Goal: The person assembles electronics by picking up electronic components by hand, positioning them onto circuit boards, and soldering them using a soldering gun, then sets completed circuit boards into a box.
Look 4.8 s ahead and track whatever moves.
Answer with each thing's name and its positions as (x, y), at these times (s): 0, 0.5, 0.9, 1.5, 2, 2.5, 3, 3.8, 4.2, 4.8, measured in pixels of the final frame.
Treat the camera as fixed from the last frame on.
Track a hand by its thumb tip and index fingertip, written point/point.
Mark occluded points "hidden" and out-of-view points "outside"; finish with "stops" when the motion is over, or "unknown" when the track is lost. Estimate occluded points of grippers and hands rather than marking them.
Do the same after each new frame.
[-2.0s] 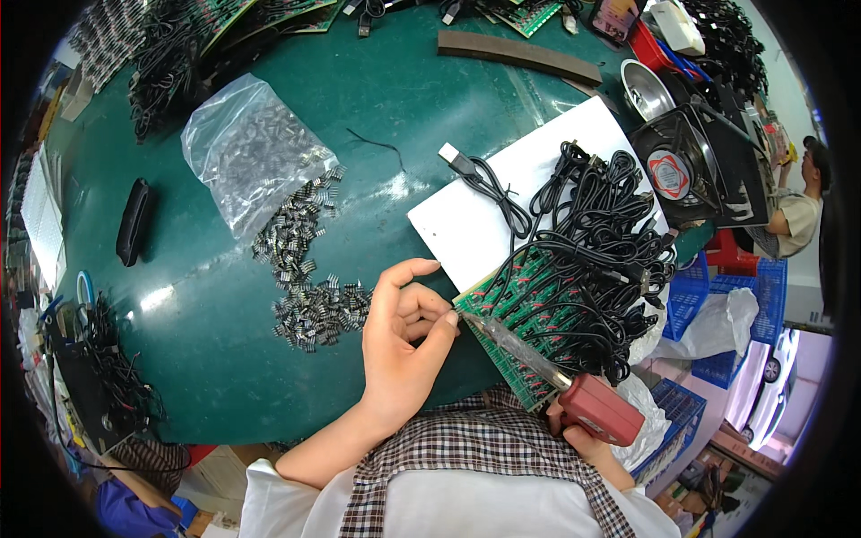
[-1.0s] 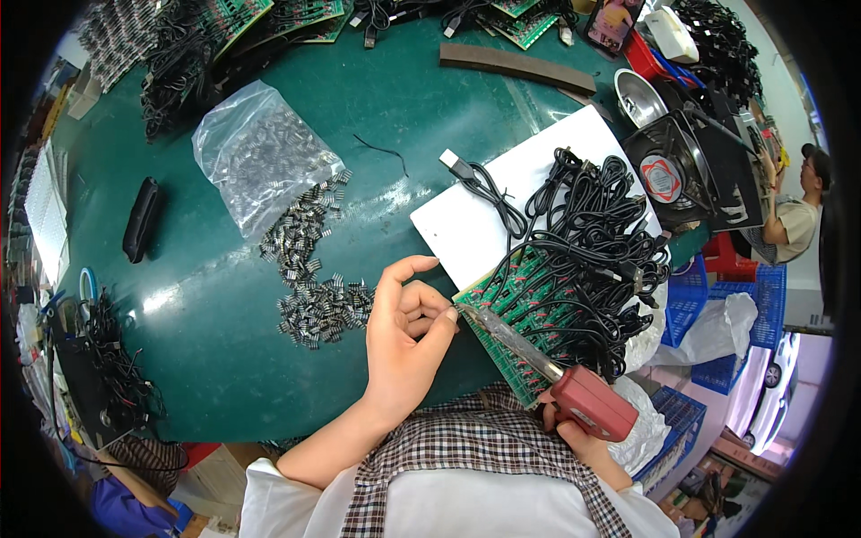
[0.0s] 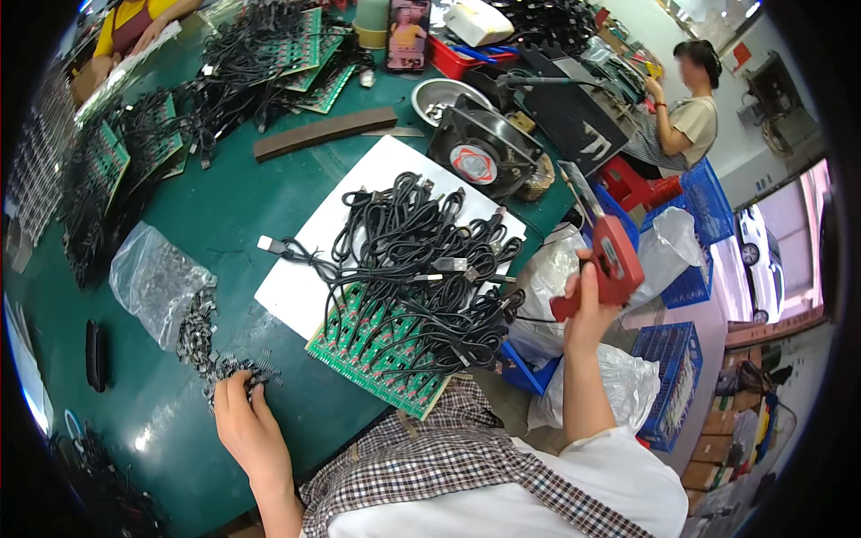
red soldering gun: (611, 258) (612, 342) (556, 360) (532, 353) (537, 353) (530, 381) (530, 386) (512, 389) stops
small metal pin component: hidden (248, 373) (287, 372) (275, 367) (281, 380) (330, 383) (340, 372) (335, 363) stops
left hand: (256, 393)/(244, 377) (243, 387)/(239, 377) (281, 388)/(279, 379) (268, 378)/(267, 370) (272, 387)/(271, 380) (323, 384)/(322, 373) (337, 373)/(312, 351) (331, 365)/(303, 342) stops
right hand: (590, 267)/(595, 250) (583, 367)/(588, 326) (524, 394)/(509, 358) (500, 383)/(500, 335) (503, 386)/(507, 335) (500, 415)/(492, 369) (514, 429)/(495, 388) (488, 437)/(474, 393) (488, 430)/(472, 385) (487, 431)/(469, 383)

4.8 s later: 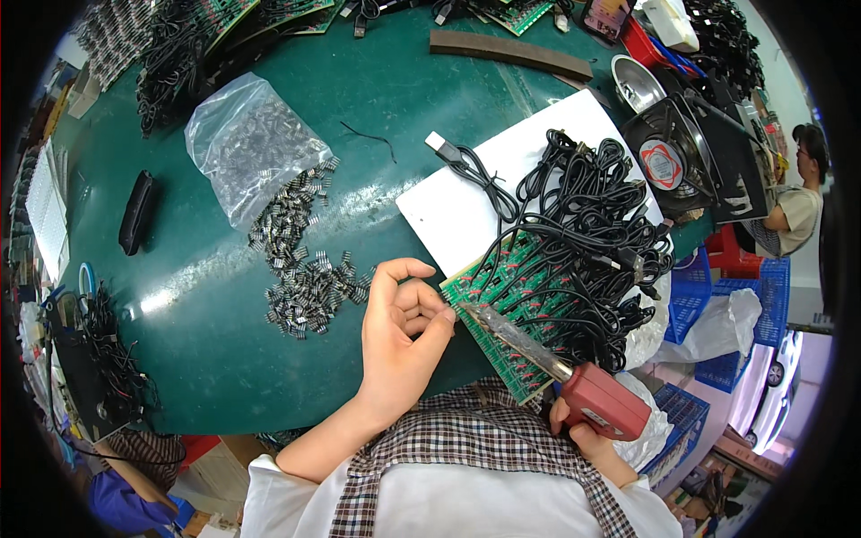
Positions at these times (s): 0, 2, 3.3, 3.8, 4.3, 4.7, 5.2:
small metal pin component: hidden hidden (415, 312) (413, 324) (462, 325) stops
left hand: (450, 312)/(426, 273) (448, 310)/(424, 262) (405, 321)/(409, 307) (407, 333)/(403, 323) (454, 327)/(452, 316) (456, 324)/(445, 301) (455, 324)/(440, 297)
right hand: (563, 435)/(561, 377) (551, 433)/(557, 391) (579, 437)/(573, 382) stops

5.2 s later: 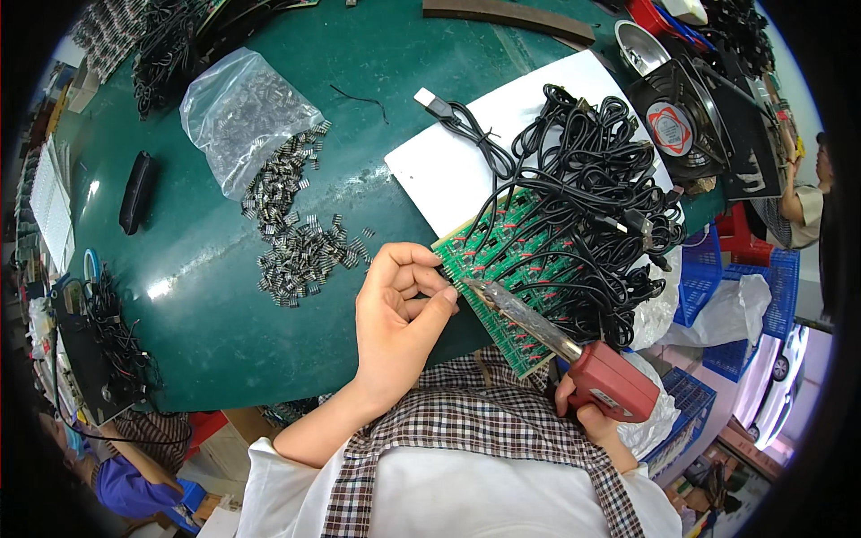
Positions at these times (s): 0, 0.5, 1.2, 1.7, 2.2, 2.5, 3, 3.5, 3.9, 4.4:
small metal pin component: hidden hidden hidden hidden (368, 274) (398, 284) (465, 306) stops
left hand: (451, 291)/(434, 261) (449, 291)/(432, 256) (450, 290)/(432, 253) (403, 294)/(382, 259) (369, 285)/(356, 273) (388, 286)/(387, 280) (458, 308)/(459, 291) (456, 304)/(448, 277) stops
right hand: (581, 421)/(566, 360) (572, 417)/(564, 368) (560, 422)/(563, 365) (584, 424)/(570, 384) (579, 424)/(576, 373) (586, 422)/(579, 369) (586, 424)/(578, 374) (584, 423)/(572, 369) (574, 424)/(572, 366) (567, 421)/(575, 362)

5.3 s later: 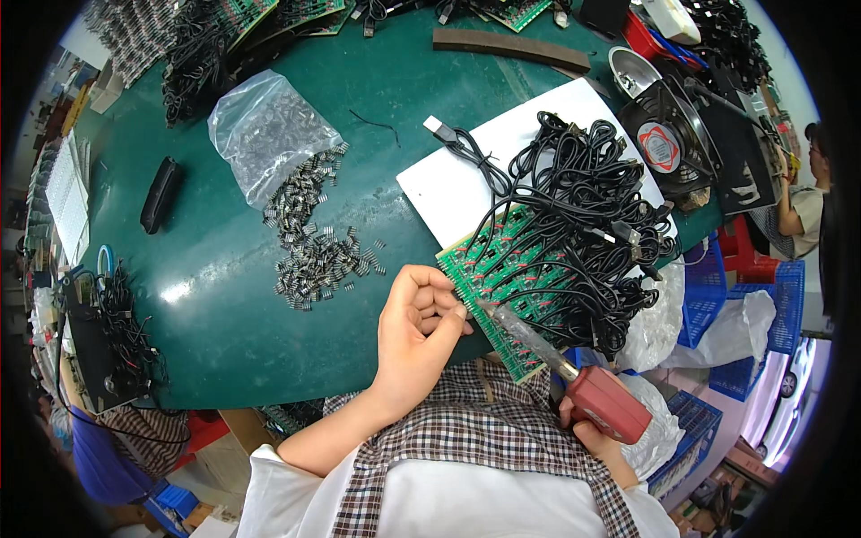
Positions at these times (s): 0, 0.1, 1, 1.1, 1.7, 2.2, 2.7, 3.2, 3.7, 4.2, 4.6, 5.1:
red soldering gun: (600, 399) (599, 400) (575, 373) (575, 374) (578, 384) (613, 397) (617, 393) (619, 395) (615, 399) (604, 401) stops
small metal pin component: hidden hidden (342, 290) (337, 290) (380, 306) (416, 319) (451, 335) (473, 330) (474, 323) stops
right hand: (561, 430)/(571, 388) (561, 429)/(571, 388) (546, 408)/(554, 353) (546, 406)/(553, 352) (555, 413)/(562, 364) (583, 431)/(595, 365) (588, 431)/(598, 362) (592, 434)/(595, 367) (590, 435)/(579, 381) (572, 436)/(573, 382) (569, 435)/(576, 381) (577, 438)/(581, 383)

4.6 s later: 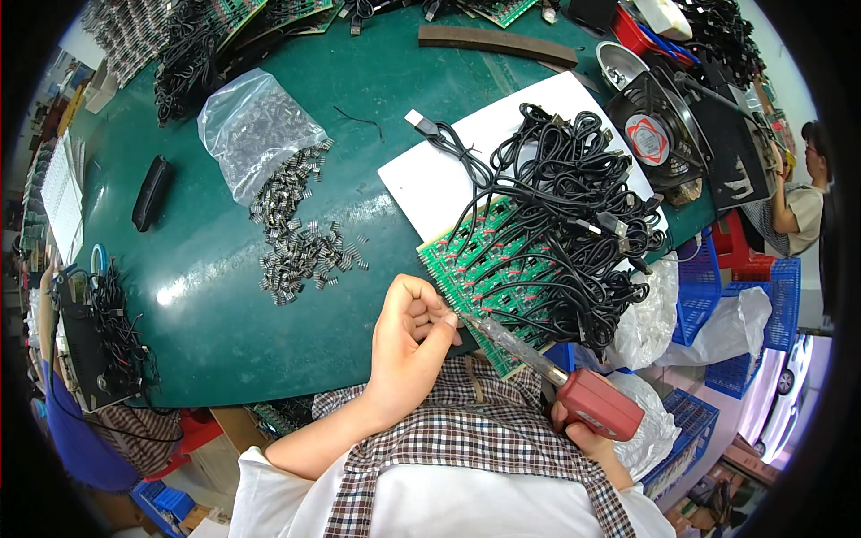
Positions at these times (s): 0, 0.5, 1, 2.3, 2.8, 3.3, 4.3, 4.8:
red soldering gun: (592, 401) (597, 401) (595, 404) (612, 402) (593, 403) (607, 406) (598, 413) (596, 414)
small metal pin component: hidden hidden (366, 261) (407, 322) (456, 339) (464, 328) stops
left hand: (452, 317)/(436, 304) (450, 317)/(436, 297) (361, 271)/(353, 258) (398, 327)/(400, 313) (450, 341)/(441, 312) (456, 329)/(437, 307) (458, 329)/(439, 313) (459, 329)/(443, 312)
right hand: (559, 433)/(567, 378) (567, 437)/(571, 380) (561, 434)/(570, 387) (568, 427)/(572, 399) (554, 427)/(569, 384) (581, 442)/(568, 395) (566, 442)/(564, 408) (565, 447)/(570, 398)

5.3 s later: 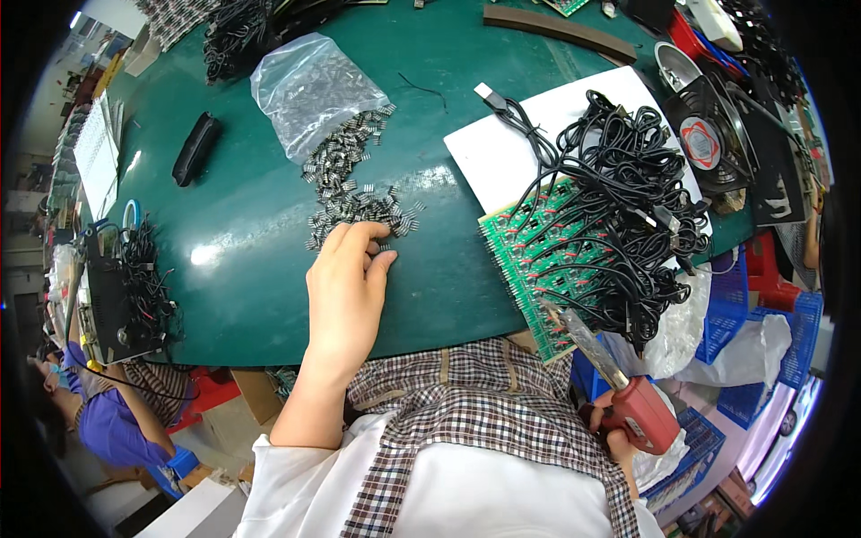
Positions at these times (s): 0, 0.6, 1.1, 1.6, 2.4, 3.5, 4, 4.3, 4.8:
red soldering gun: (640, 410) (638, 409) (636, 406) (632, 404) (619, 419) (641, 412) (638, 413) (637, 415) (637, 422)
small metal pin component: (386, 247) (460, 291) (521, 325) (520, 320) (520, 320) hidden hidden hidden hidden
small metal pin component: hidden hidden hidden hidden hidden (356, 231) (362, 247) (405, 275) (524, 341)
left hand: (388, 260)/(382, 237) (421, 286)/(424, 272) (513, 323)/(508, 292) (513, 319)/(504, 286) (513, 319)/(506, 285) (346, 241)/(345, 227) (352, 251)/(356, 238) (391, 278)/(395, 267) (517, 342)/(517, 331)
right hand: (594, 434)/(601, 400) (609, 443)/(606, 389) (612, 443)/(617, 377) (610, 439)/(609, 377) (584, 446)/(597, 402) (611, 445)/(602, 401) (608, 443)/(603, 399) (603, 445)/(604, 394) (609, 451)/(609, 399)

